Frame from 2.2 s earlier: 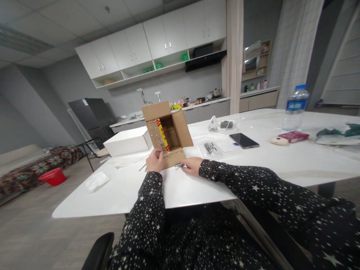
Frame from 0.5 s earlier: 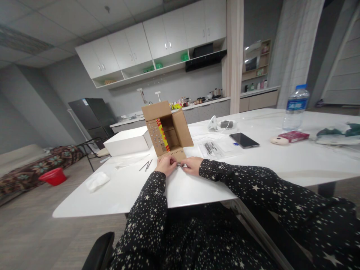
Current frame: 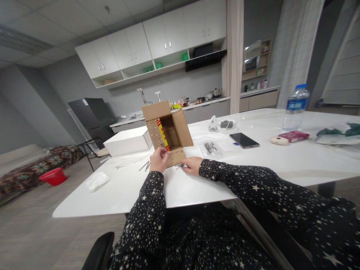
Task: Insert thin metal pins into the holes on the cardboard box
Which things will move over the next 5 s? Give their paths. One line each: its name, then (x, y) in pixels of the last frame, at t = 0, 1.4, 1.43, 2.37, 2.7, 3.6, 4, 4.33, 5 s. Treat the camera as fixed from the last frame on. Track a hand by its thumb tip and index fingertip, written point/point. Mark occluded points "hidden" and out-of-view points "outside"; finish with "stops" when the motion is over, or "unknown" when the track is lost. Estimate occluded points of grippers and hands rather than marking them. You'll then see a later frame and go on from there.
thin metal pin: hidden hidden hidden hidden (179, 164) (163, 151) (161, 150) (161, 151) (166, 153)
left hand: (167, 154)/(167, 152) (166, 154)/(166, 154) (166, 154)/(166, 154) (178, 165)/(178, 165) (179, 165)/(179, 166) (165, 153)/(165, 153) (163, 152)/(162, 152) (163, 153)/(162, 152) (166, 157)/(166, 156)

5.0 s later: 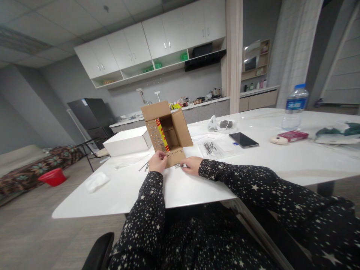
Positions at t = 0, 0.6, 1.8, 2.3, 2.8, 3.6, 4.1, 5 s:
thin metal pin: hidden hidden hidden (177, 165) (171, 155) (163, 151) (165, 152) (167, 153)
left hand: (166, 157)/(165, 156) (169, 159)/(169, 158) (177, 166)/(176, 168) (178, 167)/(176, 167) (172, 158)/(171, 159) (164, 153)/(164, 152) (166, 153)/(165, 151) (168, 154)/(166, 155)

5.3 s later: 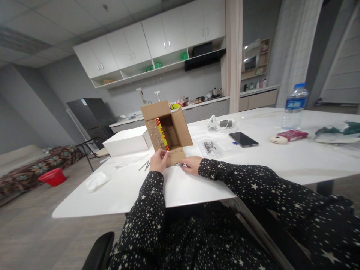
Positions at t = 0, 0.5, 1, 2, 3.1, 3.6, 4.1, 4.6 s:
thin metal pin: hidden hidden hidden (176, 164) (164, 151) stops
left hand: (169, 153)/(167, 155) (171, 159)/(171, 159) (175, 166)/(175, 164) (176, 166)/(175, 167) (165, 153)/(165, 152) stops

